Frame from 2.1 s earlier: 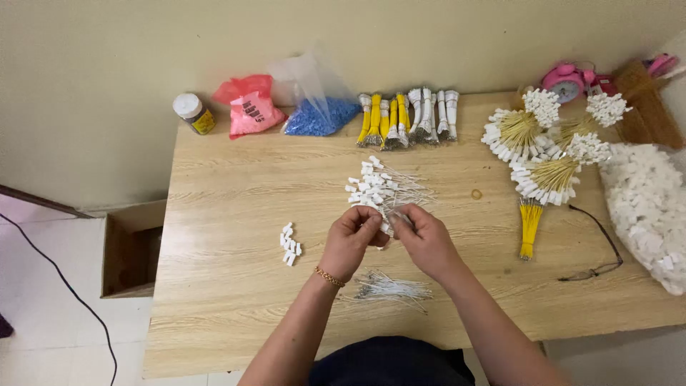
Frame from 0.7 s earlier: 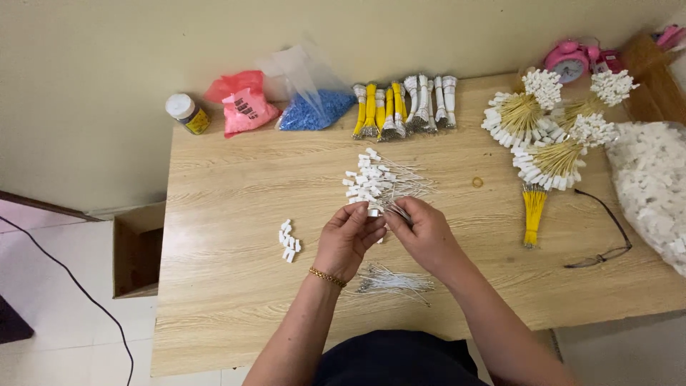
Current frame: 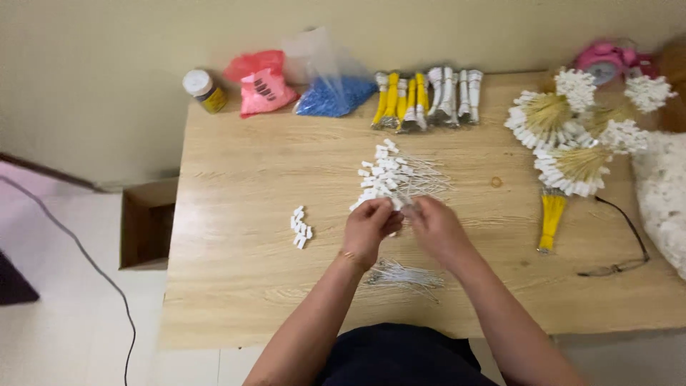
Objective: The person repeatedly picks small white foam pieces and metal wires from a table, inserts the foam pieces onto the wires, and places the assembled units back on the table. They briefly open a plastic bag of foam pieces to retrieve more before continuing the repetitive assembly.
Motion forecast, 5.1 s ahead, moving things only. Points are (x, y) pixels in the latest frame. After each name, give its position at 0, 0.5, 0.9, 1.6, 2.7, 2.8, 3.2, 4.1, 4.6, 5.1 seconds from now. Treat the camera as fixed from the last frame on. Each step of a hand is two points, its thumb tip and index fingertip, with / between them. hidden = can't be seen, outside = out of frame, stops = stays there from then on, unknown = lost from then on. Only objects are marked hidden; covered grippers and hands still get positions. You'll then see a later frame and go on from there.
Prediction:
bunch of thin white wires: (411, 208) (455, 195) (438, 212) (426, 219) (418, 219) (418, 219) (412, 217) (413, 216) (445, 190) (415, 217)
small white connector piece: hidden hidden hidden (398, 217) (391, 216) (392, 217) (390, 216) (396, 214) (365, 213) hidden
left hand: (390, 204)/(389, 204) (319, 229)/(317, 222) (323, 233)/(321, 229) (399, 214)/(401, 210) (383, 212)/(389, 209) (385, 212)/(390, 211) (385, 211)/(388, 211) (395, 209)/(396, 212) (368, 219)/(364, 208) (333, 223)/(330, 217)
right hand: (410, 217)/(408, 211) (453, 202)/(455, 193) (430, 213)/(428, 208) (416, 222)/(413, 214) (407, 222)/(409, 217) (405, 224)/(406, 219) (401, 222)/(400, 217) (404, 223)/(405, 218) (447, 195)/(442, 191) (414, 211)/(409, 210)

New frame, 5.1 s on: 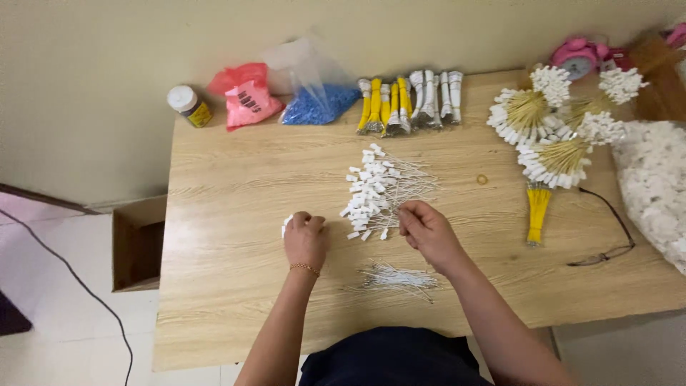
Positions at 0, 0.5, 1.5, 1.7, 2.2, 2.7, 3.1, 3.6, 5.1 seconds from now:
bunch of thin white wires: (404, 218) (403, 217) (407, 204) (406, 211) (407, 213) (407, 213) (401, 209) (424, 202) (408, 212)
small white connector piece: hidden hidden (334, 214) (334, 214) (334, 214) (334, 214) (334, 214) (334, 214) (381, 210)
left hand: (325, 228)/(322, 222) (382, 212)/(383, 207) (378, 208)/(381, 212) (381, 209)/(384, 210) (369, 200)/(371, 196) (371, 200)/(373, 198) (372, 203)/(373, 202) (386, 208)/(379, 206) (378, 207)/(380, 208)
right hand: (403, 212)/(398, 212) (399, 217)/(395, 219) (401, 204)/(399, 206) (395, 215)/(393, 208) (395, 218)/(395, 215) (396, 214)/(399, 216) (396, 215)/(395, 216) (423, 203)/(419, 204) (401, 212)/(395, 208)

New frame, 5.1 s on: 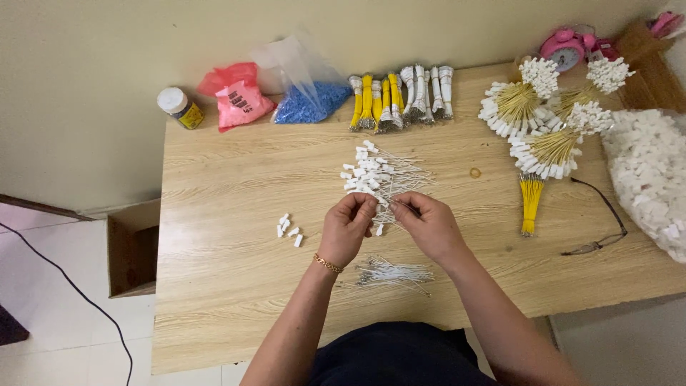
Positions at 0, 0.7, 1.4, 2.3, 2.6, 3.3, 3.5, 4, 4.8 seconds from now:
bunch of thin white wires: (403, 206) (403, 202) (402, 201) (412, 190) (420, 193) (407, 200) (407, 202) (406, 203) (402, 201)
small white connector piece: hidden hidden hidden hidden hidden (351, 214) (370, 202) (371, 196) (374, 199)
left hand: (373, 202)/(375, 203) (366, 199)/(370, 196) (372, 202)/(374, 198) (373, 202)/(371, 199) (324, 228)/(315, 218) (352, 209)/(347, 205) (366, 200)/(363, 194) (366, 196)/(363, 188) (374, 202)/(371, 190)
right hand: (395, 206)/(390, 202) (392, 204)/(389, 198) (389, 208)/(389, 200) (409, 189)/(405, 191) (416, 194)/(413, 185) (396, 207)/(393, 202) (390, 205)/(390, 198) stops

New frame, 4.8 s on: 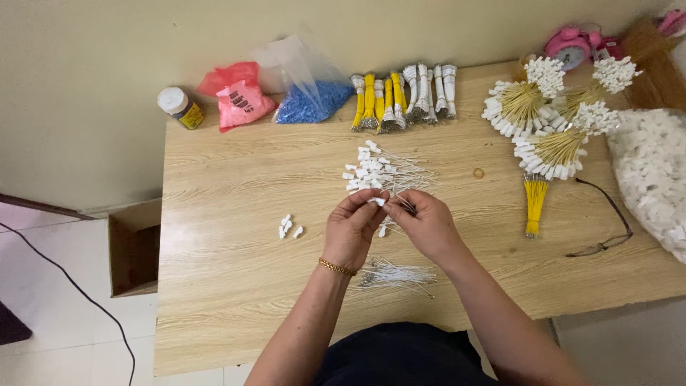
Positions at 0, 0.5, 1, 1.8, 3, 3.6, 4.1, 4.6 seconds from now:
bunch of thin white wires: (405, 204) (393, 202) (440, 185) (407, 204) (406, 205) (395, 203) stops
small white connector piece: (377, 202) (375, 203) (361, 203) hidden hidden hidden hidden hidden
small white connector piece: (298, 231) (298, 231) (298, 231) (340, 206) (378, 200) (374, 201) hidden hidden
small white connector piece: (282, 232) (282, 232) (282, 232) (282, 232) (282, 232) (282, 232) (281, 232) (336, 207)
left hand: (377, 205)/(374, 193) (374, 205)/(368, 195) (364, 215)/(365, 206) (343, 207)/(339, 199) (368, 199)/(369, 193) (369, 202)/(369, 199) (286, 236)/(279, 228) (336, 210)/(332, 198)
right hand: (390, 207)/(390, 205) (383, 205)/(384, 205) (435, 185)/(440, 180) (389, 207)/(389, 201) (388, 210)/(390, 206) (389, 202)/(389, 208) (387, 203)/(384, 203) (392, 206)/(387, 201)

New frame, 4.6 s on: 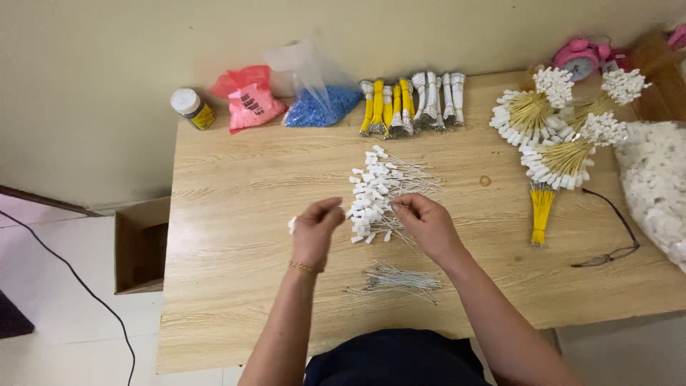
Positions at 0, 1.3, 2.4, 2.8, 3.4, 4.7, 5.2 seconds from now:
bunch of thin white wires: hidden hidden hidden (387, 263) (387, 249) (400, 218) (401, 216)
small white connector piece: (343, 209) (382, 208) (348, 212) hidden hidden hidden hidden
small white connector piece: hidden (293, 220) (293, 220) (293, 220) (293, 220) (382, 218) (385, 215)
left hand: (342, 212)/(339, 200) (375, 209)/(375, 203) (356, 216)/(355, 204) (341, 242)/(342, 233) (369, 224)/(384, 218) (377, 216)/(380, 216) (378, 215)/(381, 212)
right hand: (399, 210)/(394, 204) (398, 211)/(396, 212) (391, 281)/(398, 265) (391, 269)/(396, 270) (388, 257)/(385, 254) (396, 222)/(393, 221) (396, 217)/(394, 220)

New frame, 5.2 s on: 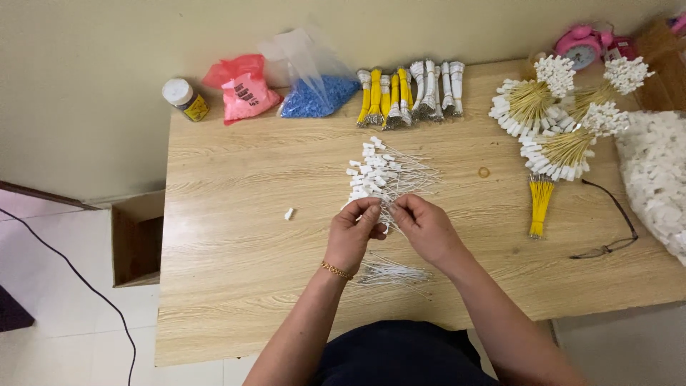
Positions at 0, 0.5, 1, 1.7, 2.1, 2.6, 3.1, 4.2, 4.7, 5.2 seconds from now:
bunch of thin white wires: (399, 208) (400, 205) (403, 208) (398, 203) (396, 200) (422, 189) (407, 200) (402, 198) (413, 198) (419, 204)
small white connector piece: (289, 213) (289, 213) (289, 213) (289, 213) (289, 213) (324, 209) (357, 204) (379, 195) (386, 194) (396, 203)
left hand: (376, 207)/(379, 205) (375, 206)/(380, 207) (361, 196)/(366, 193) (367, 200)/(370, 201) (375, 196)/(376, 198) (307, 210)/(292, 197) (358, 211)/(353, 200) (378, 200)/(381, 201) (386, 201)/(385, 192) (381, 201)/(389, 191)
right hand: (394, 210)/(392, 213) (386, 212)/(389, 204) (396, 214)/(394, 211) (395, 208)/(395, 212) (398, 212)/(393, 212) (422, 188)/(416, 190) (401, 204)/(398, 203) (389, 203)/(390, 199) (402, 200)/(401, 197) (409, 209)/(408, 205)

